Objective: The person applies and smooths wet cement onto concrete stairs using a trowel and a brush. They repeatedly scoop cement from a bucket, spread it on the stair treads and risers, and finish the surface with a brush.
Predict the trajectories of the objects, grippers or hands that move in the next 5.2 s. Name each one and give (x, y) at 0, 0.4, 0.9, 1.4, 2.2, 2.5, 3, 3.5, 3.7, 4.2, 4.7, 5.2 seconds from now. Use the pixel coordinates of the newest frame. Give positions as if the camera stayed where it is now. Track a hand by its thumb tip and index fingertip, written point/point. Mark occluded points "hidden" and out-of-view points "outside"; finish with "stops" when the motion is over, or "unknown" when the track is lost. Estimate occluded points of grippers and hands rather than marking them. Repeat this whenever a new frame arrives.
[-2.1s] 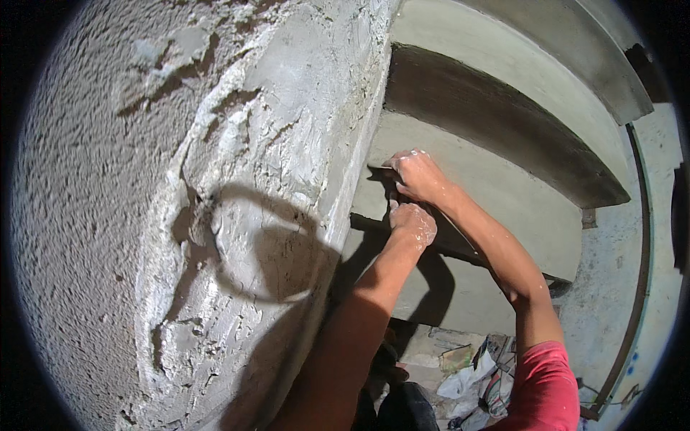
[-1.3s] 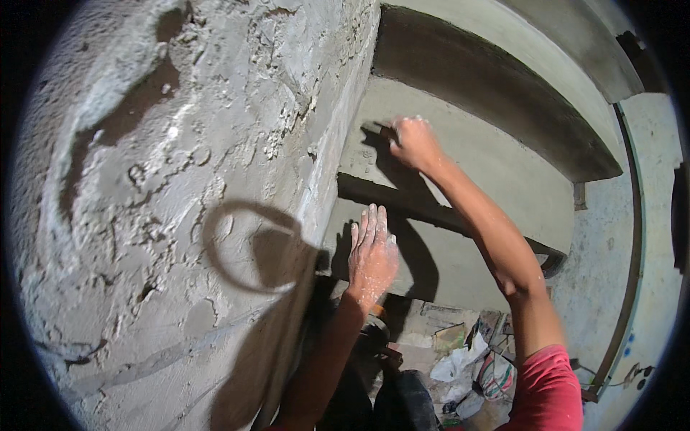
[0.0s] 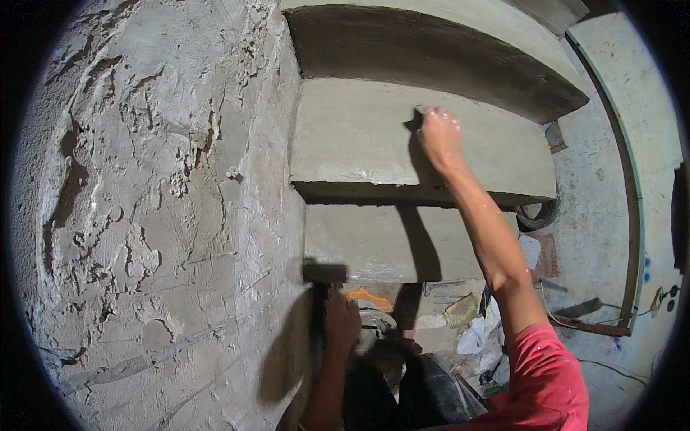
flat grey scraper with pink patch: (423, 111) (302, 184) (468, 166) (401, 139) (319, 156) (420, 138) (341, 191) (381, 194) (379, 200) (425, 198) (449, 201) (449, 195)
left hand: (353, 303)/(336, 286) (362, 301)/(350, 283) (337, 257)/(325, 233) (341, 154)/(329, 129) (388, 292)/(375, 272) (353, 352)/(342, 341) (321, 246)/(306, 230) (309, 212)/(297, 193) (309, 201)/(304, 185) (297, 197)/(302, 181) (310, 196)/(312, 183) (321, 195)/(318, 185)
right hand: (425, 124)/(422, 117) (310, 196)/(310, 190) (471, 149)/(469, 157) (411, 125)/(412, 136) (348, 146)/(317, 148) (441, 159)/(431, 140) (352, 204)/(351, 195) (387, 203)/(388, 194) (391, 216)/(389, 205) (429, 212)/(430, 203) (453, 213)/(456, 208) (455, 207)/(458, 201)

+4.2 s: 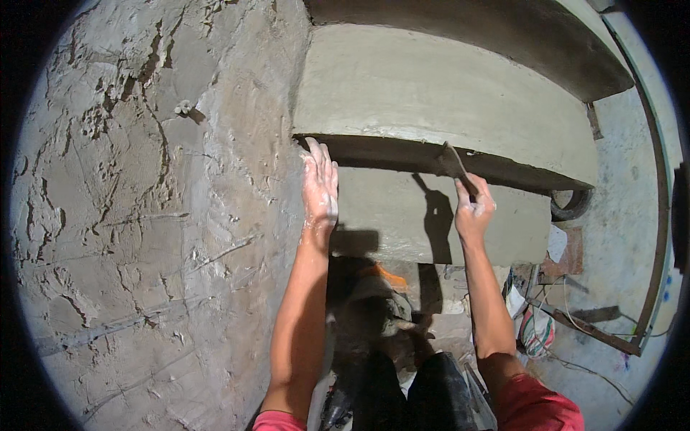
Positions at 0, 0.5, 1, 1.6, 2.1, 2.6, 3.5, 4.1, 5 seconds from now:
flat grey scraper with pink patch: (455, 165) (482, 172) (482, 166) (481, 239) (499, 190) (522, 170) (581, 236) (518, 266) (424, 186)
left hand: (302, 154)/(311, 138) (317, 153)/(322, 141) (330, 153)/(329, 143) (345, 271)/(343, 263) (400, 303)/(393, 293) (407, 318)/(396, 310) (397, 321)/(388, 308) (370, 346)/(360, 337) (358, 358)/(355, 351)
right hand: (459, 182)/(460, 171) (486, 187)/(489, 181) (488, 181)/(492, 173) (488, 251)/(489, 249) (508, 209)/(509, 202) (530, 183)/(530, 177) (575, 245)/(573, 248) (515, 283)/(520, 279) (421, 203)/(422, 197)

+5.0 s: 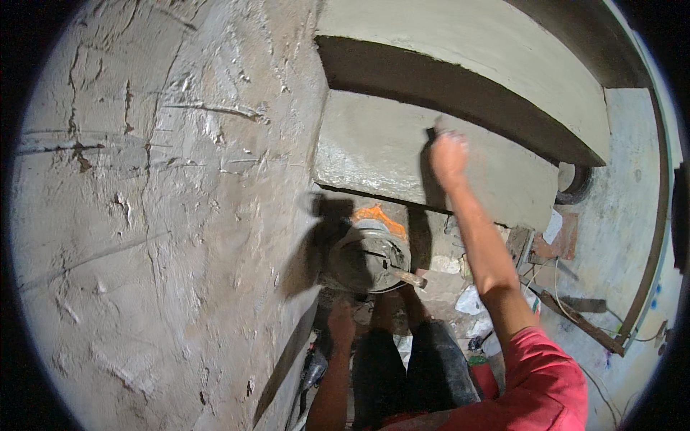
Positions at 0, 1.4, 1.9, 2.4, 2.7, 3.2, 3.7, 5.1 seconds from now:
flat grey scraper with pink patch: (440, 126) (351, 112) (445, 265) (462, 223) (437, 156) (451, 116) (545, 170) (549, 163)
left hand: (348, 310)/(345, 303) (357, 297)/(352, 288) (347, 307)/(335, 301) (403, 242)/(396, 221) (375, 154)/(369, 135) (359, 144)/(351, 130) (388, 140)/(380, 125) (380, 134)/(359, 133)
right hand: (436, 143)/(436, 137) (368, 126)/(361, 113) (451, 279)/(451, 268) (482, 244)/(473, 226) (469, 171)/(448, 161) (478, 127)/(458, 121) (550, 179)/(547, 168) (559, 173)/(554, 164)

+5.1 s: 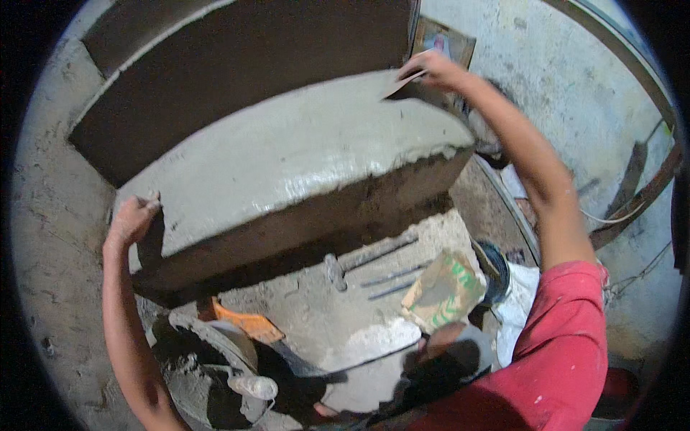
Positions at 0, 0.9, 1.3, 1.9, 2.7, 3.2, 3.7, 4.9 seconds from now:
flat grey scraper with pink patch: (401, 83) (387, 272) (387, 272) (387, 272) (387, 272) (387, 272) (387, 272) hidden
paintbrush with yellow-tipped handle: hidden hidden hidden hidden (549, 188) (230, 80) (157, 148) (160, 150)
right hand: (423, 77)/(404, 74) (489, 275)/(492, 272) (461, 293)/(464, 288) (477, 297)/(479, 294) (546, 178)/(544, 173) (229, 63)/(230, 69) (150, 137)/(161, 136) (156, 143)/(166, 142)

